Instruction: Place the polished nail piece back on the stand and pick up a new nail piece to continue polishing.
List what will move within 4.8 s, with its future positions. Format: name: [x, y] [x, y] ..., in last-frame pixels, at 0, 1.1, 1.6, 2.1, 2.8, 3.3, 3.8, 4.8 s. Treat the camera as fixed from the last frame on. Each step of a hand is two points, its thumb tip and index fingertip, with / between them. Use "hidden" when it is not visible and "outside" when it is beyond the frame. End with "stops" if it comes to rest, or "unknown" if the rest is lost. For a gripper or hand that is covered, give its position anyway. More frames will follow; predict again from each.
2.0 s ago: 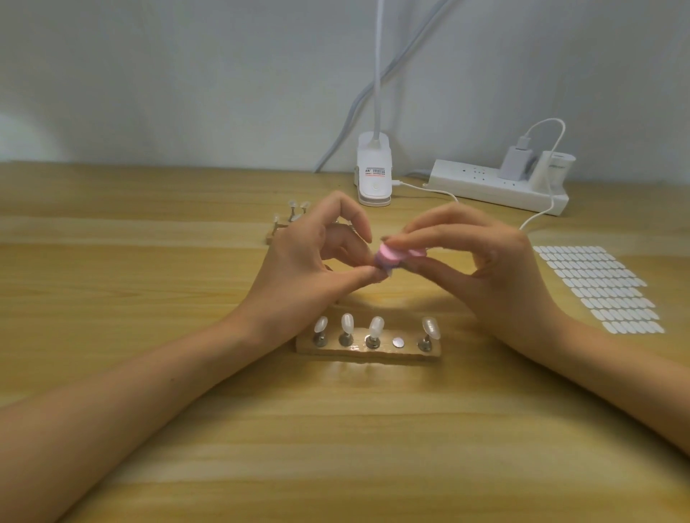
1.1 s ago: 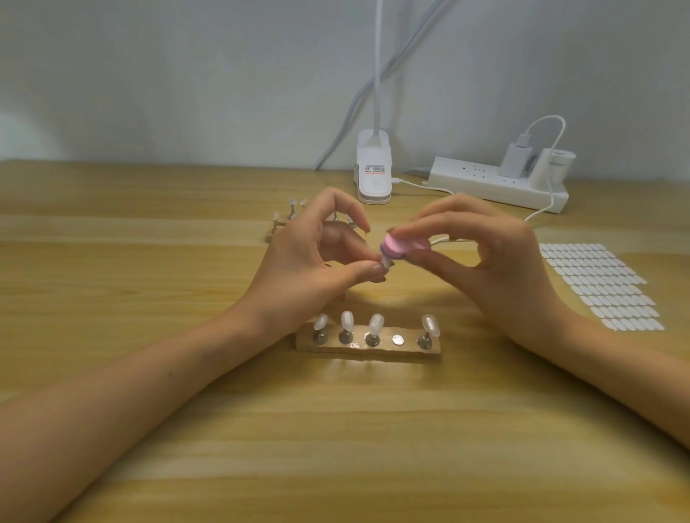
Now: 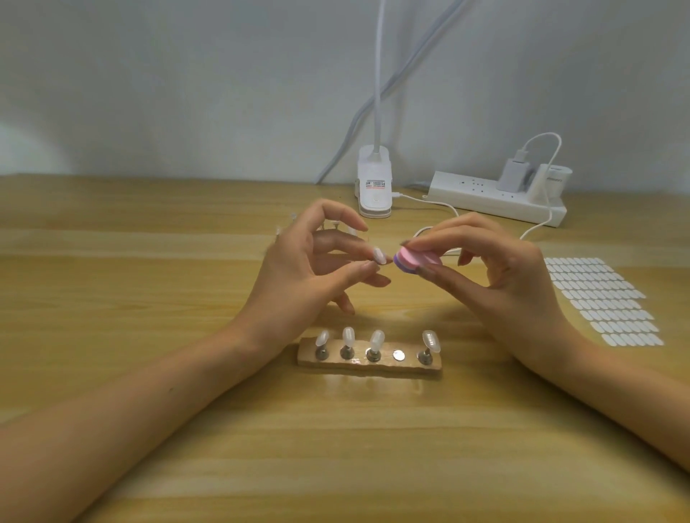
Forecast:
pink oval nail buffer: [416, 259] [391, 288] [392, 277] [397, 265] [408, 253] [396, 275] [388, 289] [405, 256]
white nail piece on metal peg: [378, 256] hidden hidden [384, 280] [382, 275] hidden hidden [386, 277]
left hand: [378, 265]/[362, 231] [398, 281]/[370, 237] [394, 282]/[368, 243] [392, 286]/[363, 245] [390, 288]/[356, 249] [392, 282]/[354, 246] [403, 286]/[360, 247] [395, 284]/[356, 251]
right hand: [420, 266]/[411, 247] [396, 285]/[385, 267] [398, 280]/[385, 260] [400, 275]/[387, 252] [408, 261]/[399, 239] [396, 279]/[387, 260] [392, 286]/[383, 266] [402, 270]/[391, 248]

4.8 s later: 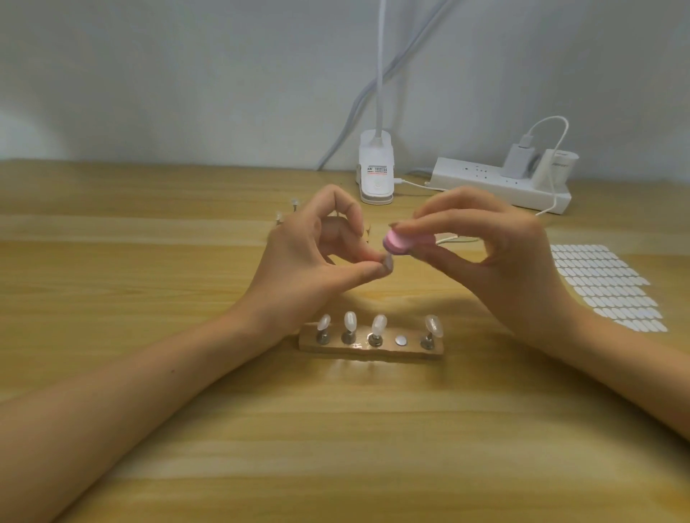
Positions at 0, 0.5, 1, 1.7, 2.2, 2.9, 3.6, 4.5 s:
pink oval nail buffer: [408, 240] [404, 251] [413, 235] [403, 248] [405, 249] [396, 261] [428, 248] [423, 236]
white nail piece on metal peg: [388, 262] [388, 270] [389, 264] [385, 263] [386, 264] [393, 276] [401, 291] [403, 331]
left hand: [397, 269]/[358, 235] [397, 275]/[364, 235] [398, 271]/[364, 233] [395, 264]/[363, 226] [391, 270]/[365, 230] [399, 270]/[367, 234] [423, 292]/[409, 213] [449, 340]/[473, 251]
right hand: [404, 254]/[394, 232] [405, 257]/[395, 235] [413, 246]/[405, 222] [407, 255]/[396, 234] [405, 257]/[397, 235] [396, 262]/[386, 242] [430, 255]/[418, 239] [435, 245]/[423, 232]

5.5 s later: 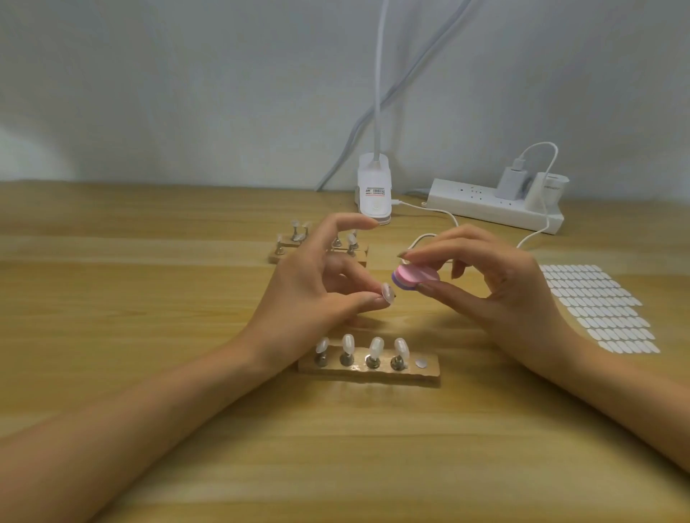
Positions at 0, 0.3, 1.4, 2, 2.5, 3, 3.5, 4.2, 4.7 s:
pink oval nail buffer: [414, 276] [399, 282] [396, 279] [387, 295] [390, 290] [391, 286] [401, 271] [403, 277] [388, 292]
left hand: [389, 301]/[380, 226] [389, 299]/[382, 241] [393, 297]/[370, 258] [390, 298]/[375, 251] [392, 294]/[371, 252] [392, 296]/[371, 256] [396, 296]/[373, 259] [390, 301]/[352, 267] [387, 298]/[350, 270]
right hand: [422, 281]/[409, 256] [406, 287]/[393, 271] [400, 286]/[388, 265] [395, 290]/[383, 270] [396, 287]/[384, 266] [394, 290]/[384, 272] [402, 281]/[390, 260] [407, 282]/[394, 264] [402, 282]/[388, 270]

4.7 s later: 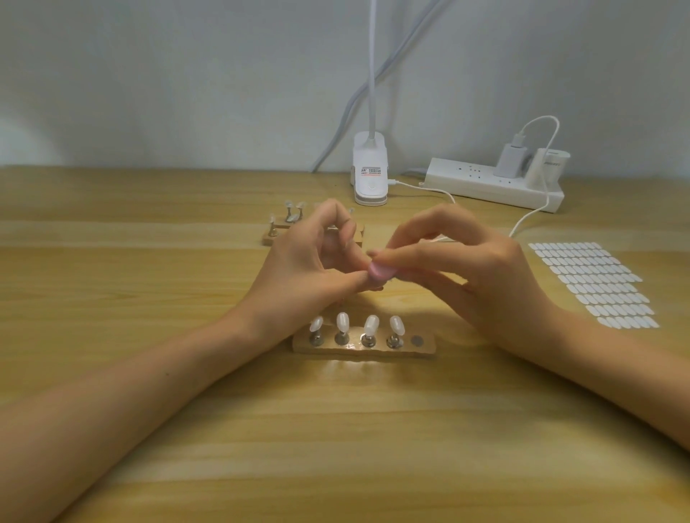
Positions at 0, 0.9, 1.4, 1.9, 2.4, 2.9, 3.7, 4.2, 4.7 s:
pink oval nail buffer: [384, 271] [414, 241] [395, 255] [390, 260] [397, 250] [390, 259] [391, 254] [393, 248] [394, 245]
left hand: [382, 277]/[344, 248] [378, 260]/[353, 231] [383, 270]/[358, 227] [386, 271]/[358, 231] [391, 267]/[361, 229] [393, 268]/[360, 232] [393, 271]/[367, 227] [392, 262]/[362, 220] [394, 263]/[359, 227]
right hand: [398, 260]/[383, 248] [415, 244]/[402, 226] [399, 260]/[384, 238] [395, 264]/[382, 246] [399, 259]/[386, 237] [395, 258]/[382, 235] [398, 257]/[383, 234] [397, 255]/[383, 230] [398, 251]/[385, 227]

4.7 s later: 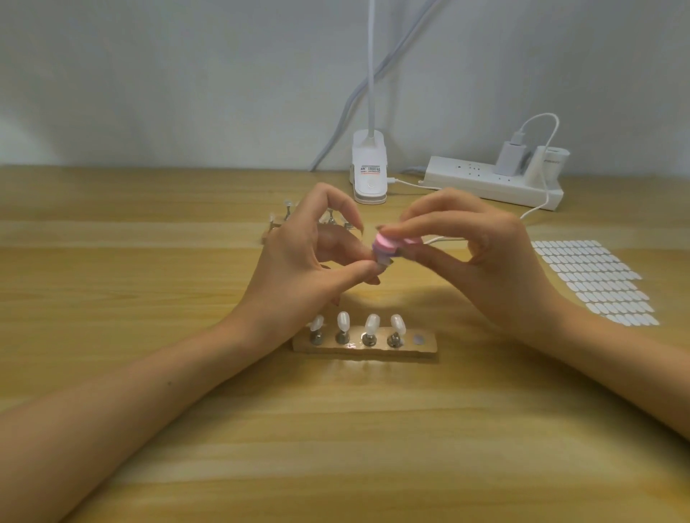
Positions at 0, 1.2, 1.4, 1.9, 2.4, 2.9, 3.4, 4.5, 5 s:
pink oval nail buffer: [395, 244] [401, 241] [397, 242] [396, 243] [391, 243] [392, 240] [400, 246] [381, 263] [390, 245]
left hand: [394, 262]/[359, 226] [390, 266]/[357, 229] [390, 266]/[357, 231] [390, 263]/[355, 229] [391, 267]/[362, 226] [387, 266]/[365, 217] stops

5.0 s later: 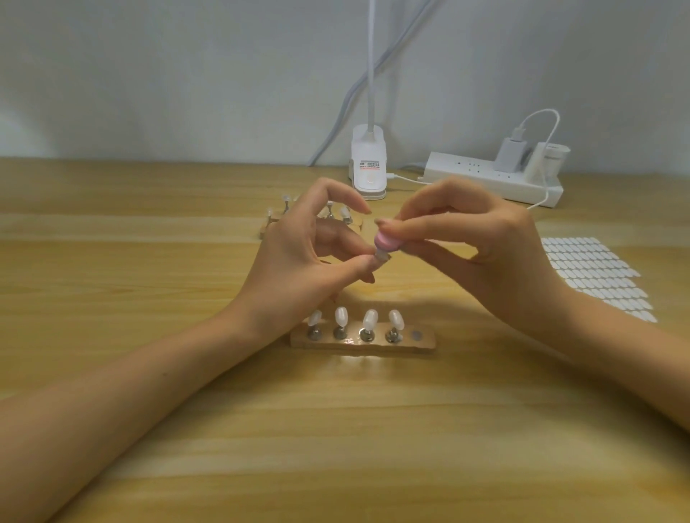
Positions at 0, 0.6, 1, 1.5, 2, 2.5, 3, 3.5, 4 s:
pink oval nail buffer: [389, 240] [388, 251] [395, 248] [399, 234] [393, 237] [390, 240] [382, 251] [395, 247] [450, 229]
white nail piece on metal peg: [382, 256] [381, 254] [380, 253] [379, 252] [381, 258] [381, 257] [384, 263] [376, 254] [373, 239]
left hand: [391, 257]/[368, 215] [392, 253]/[364, 217] [389, 257]/[364, 221] [394, 259]/[370, 212] [391, 264]/[373, 215] [382, 258]/[369, 215] [390, 262]/[375, 208] [387, 259]/[371, 206] [374, 244]/[367, 181]
right hand: [397, 247]/[381, 226] [393, 253]/[379, 237] [395, 251]/[381, 233] [394, 246]/[386, 225] [392, 245]/[379, 223] [391, 249]/[378, 227] [387, 250]/[373, 231] [400, 245]/[389, 226] [425, 237]/[409, 211]

